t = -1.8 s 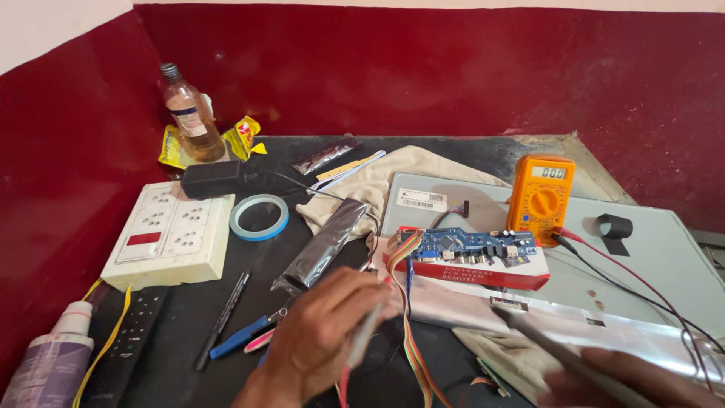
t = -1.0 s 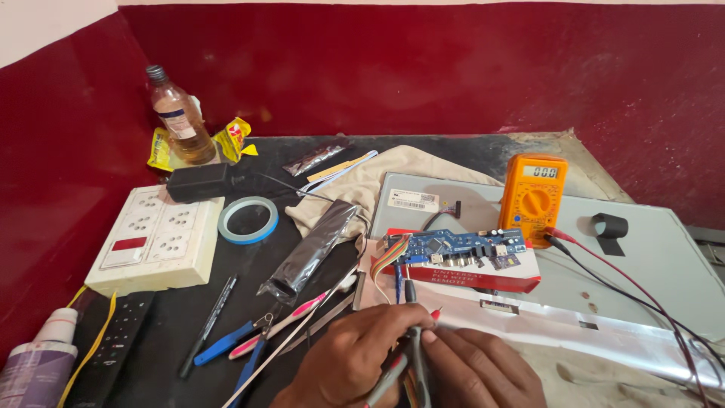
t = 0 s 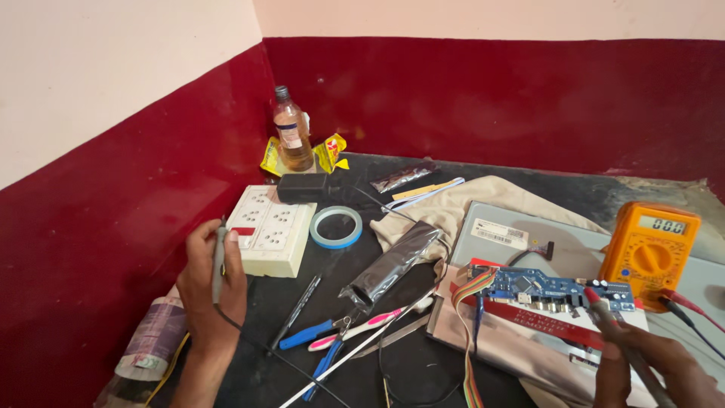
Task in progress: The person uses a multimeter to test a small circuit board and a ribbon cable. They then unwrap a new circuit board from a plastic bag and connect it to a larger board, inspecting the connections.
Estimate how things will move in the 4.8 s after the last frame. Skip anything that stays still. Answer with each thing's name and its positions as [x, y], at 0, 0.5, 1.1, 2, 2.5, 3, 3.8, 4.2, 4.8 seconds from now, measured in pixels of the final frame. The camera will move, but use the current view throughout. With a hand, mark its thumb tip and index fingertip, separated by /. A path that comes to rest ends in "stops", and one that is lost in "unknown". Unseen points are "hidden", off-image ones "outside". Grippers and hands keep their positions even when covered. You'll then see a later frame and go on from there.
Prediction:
grey multimeter probe with red tip and lead: [625, 346] [619, 348] [608, 359] [669, 357] [621, 390] [568, 405] outside outside outside
grey multimeter probe with black lead: [219, 265] [221, 260] [229, 268] [280, 291] [447, 392] outside outside outside outside
left hand: [235, 234]/[219, 224] [240, 241]/[228, 229] [253, 247]/[240, 232] [329, 266]/[322, 242] [515, 383]/[512, 348] outside/[474, 376] outside outside outside
right hand: [595, 338]/[612, 329] [601, 338]/[599, 305] [586, 344]/[582, 319] [646, 340]/[638, 313] [567, 400]/[582, 348] outside/[544, 386] outside/[694, 407] outside outside

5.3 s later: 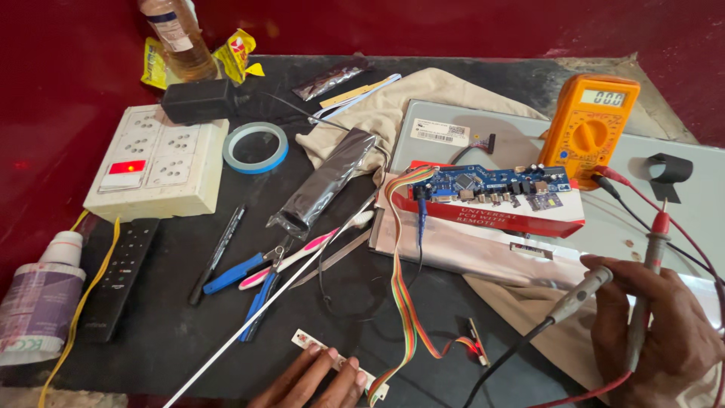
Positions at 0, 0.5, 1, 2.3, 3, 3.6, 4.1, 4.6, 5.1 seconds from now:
grey multimeter probe with black lead: [581, 294] [578, 289] [576, 287] [575, 279] [575, 281] [575, 282] [573, 282] stops
narrow white button board on a rainbow ribbon cable: [340, 363] [346, 357] [346, 353] [352, 352] [354, 353] [354, 355] [353, 356] [352, 356] [347, 354]
left hand: [349, 380]/[356, 371] [364, 373]/[366, 361] [359, 364]/[368, 353] [347, 396]/[336, 337] [344, 401]/[330, 335] [348, 395]/[342, 338] [350, 396]/[351, 346] [346, 386]/[361, 354] [352, 390]/[368, 363]

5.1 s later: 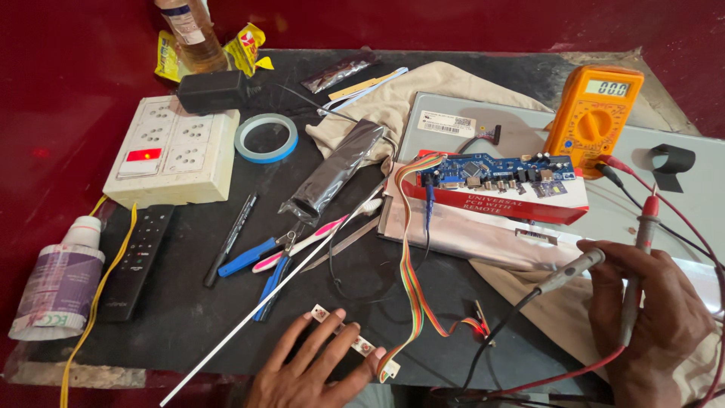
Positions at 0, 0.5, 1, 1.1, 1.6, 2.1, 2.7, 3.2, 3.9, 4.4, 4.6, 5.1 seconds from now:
grey multimeter probe with red tip and lead: [638, 270] [638, 270] [616, 268] [607, 268] [594, 273] [568, 259] [564, 166] [526, 215] [512, 216] [501, 219] [497, 220] [490, 219]
grey multimeter probe with black lead: [572, 270] [571, 271] [543, 274] [530, 279] [517, 286] [482, 298] [373, 183] [388, 227] [382, 219] [382, 225] stops
narrow white button board on a rainbow ribbon cable: [355, 340] [354, 341] [356, 330] [358, 326] [374, 304] [403, 337] hidden hidden hidden hidden hidden hidden
left hand: [359, 376]/[374, 350] [357, 371]/[368, 348] [360, 368]/[375, 335] [360, 370]/[379, 327] [367, 356]/[386, 308] [405, 306]/[423, 277] [427, 181]/[429, 177] [445, 228]/[436, 196] [441, 217]/[431, 194] [438, 221]/[427, 198] stops
right hand: [601, 258]/[609, 255] [602, 258]/[609, 254] [577, 256]/[590, 246] [570, 263]/[583, 246] [556, 268]/[564, 249] [523, 261]/[538, 246] [549, 143]/[522, 121] [495, 200]/[493, 181] [487, 205]/[482, 188] [475, 207]/[473, 189] [469, 208]/[468, 190] [463, 212]/[462, 188]

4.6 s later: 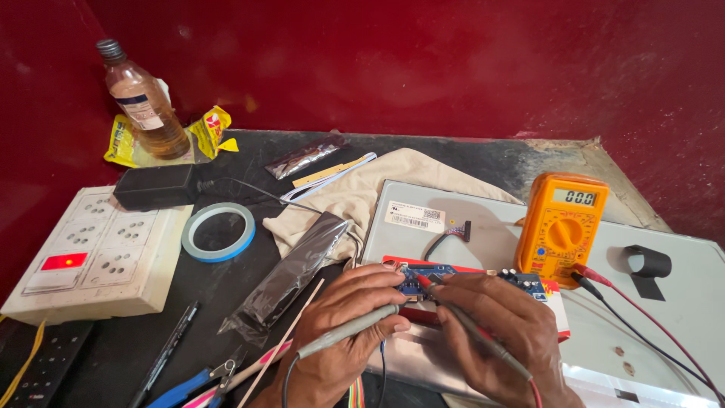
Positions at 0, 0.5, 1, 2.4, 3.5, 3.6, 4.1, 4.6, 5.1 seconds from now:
grey multimeter probe with red tip and lead: [473, 326] [466, 325] [464, 322] [459, 326] [460, 325] [461, 325] [475, 331] [466, 298] [518, 311]
grey multimeter probe with black lead: [349, 331] [350, 332] [348, 332] [349, 335] [346, 338] [346, 338] [351, 342] [413, 370] outside
left hand: [411, 327]/[400, 296] [412, 330]/[400, 297] [408, 329]/[397, 299] [398, 330]/[391, 304] [400, 332]/[392, 304] [399, 331]/[392, 303] [400, 328]/[390, 297] [436, 334]/[425, 318] [155, 282]/[112, 250]
right hand: [443, 310]/[441, 290] [437, 313]/[435, 288] [439, 310]/[435, 287] [435, 315]/[431, 293] [434, 312]/[429, 290] [434, 311]/[429, 289] [435, 317]/[440, 287] [457, 312]/[455, 285] [484, 271]/[486, 250]

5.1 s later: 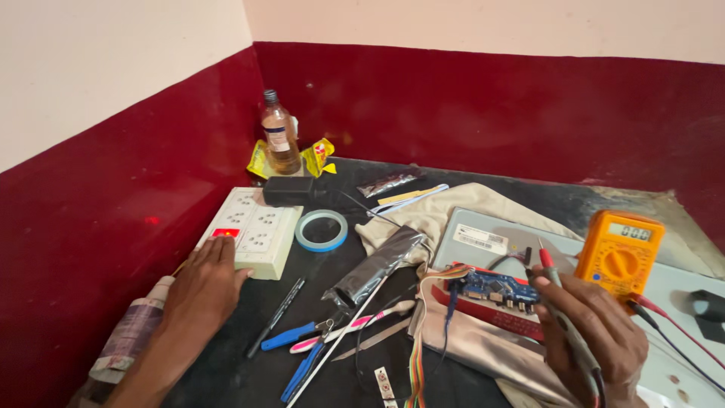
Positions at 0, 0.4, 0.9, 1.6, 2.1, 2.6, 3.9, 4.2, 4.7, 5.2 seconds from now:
grey multimeter probe with red tip and lead: [566, 317] [567, 372] [585, 380] [610, 394] stops
grey multimeter probe with black lead: [580, 351] [578, 377] [576, 403] [588, 404] stops
silver anti-static bag with small circuit board: [387, 184] [387, 184] [387, 184] [398, 183] [428, 156] [416, 363] [334, 252] [321, 247] [327, 254] [326, 254]
thin flat metal blade: [373, 339] [373, 339] [373, 339] [373, 339] [373, 339] hidden [362, 331] [347, 362] [352, 379] [358, 365]
left hand: [253, 268]/[229, 237] [239, 266]/[219, 239] [300, 277]/[287, 230] [388, 187]/[388, 182] [384, 181]/[392, 175] [376, 407]/[379, 323] [347, 259]/[338, 235] [335, 253]/[324, 231] [340, 262]/[331, 240] [337, 264]/[329, 242]
right hand: [539, 298]/[542, 276] [570, 392]/[558, 342] outside/[603, 374] outside/[619, 390] outside/[609, 376] [487, 361]/[492, 325] [402, 348]/[395, 327] [383, 330]/[378, 325] [374, 381]/[371, 368] [339, 393]/[342, 382]

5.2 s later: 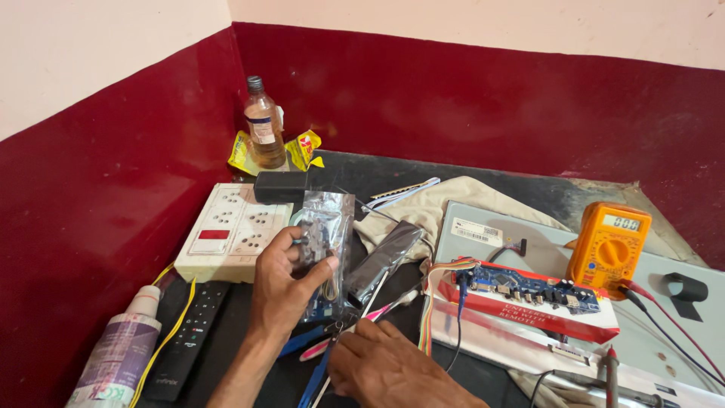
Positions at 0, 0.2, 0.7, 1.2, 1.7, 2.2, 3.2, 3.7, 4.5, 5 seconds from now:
silver anti-static bag with small circuit board: [325, 252] [323, 252] [322, 261] [363, 240] [385, 259] [390, 271] [389, 275] [388, 276] stops
thin flat metal blade: [368, 363] [372, 357] [383, 340] [466, 235] [456, 262] [460, 271] [451, 294] [454, 301] [463, 301] [464, 292]
left hand: [335, 261]/[324, 239] [333, 259]/[321, 236] [332, 254]/[323, 238] [374, 220]/[382, 217] [372, 232]/[381, 252] [381, 242]/[393, 258] [381, 252]/[395, 265] [382, 247]/[382, 269] [375, 244]/[375, 262] [376, 247]/[374, 268]
right hand: [344, 391]/[347, 380] [344, 349]/[348, 340] [382, 310]/[364, 297] [447, 231]/[435, 213] [428, 249]/[421, 241] [425, 257]/[419, 247] [414, 275]/[413, 262] [417, 279]/[415, 265] [425, 279]/[421, 265] [428, 275]/[422, 265]

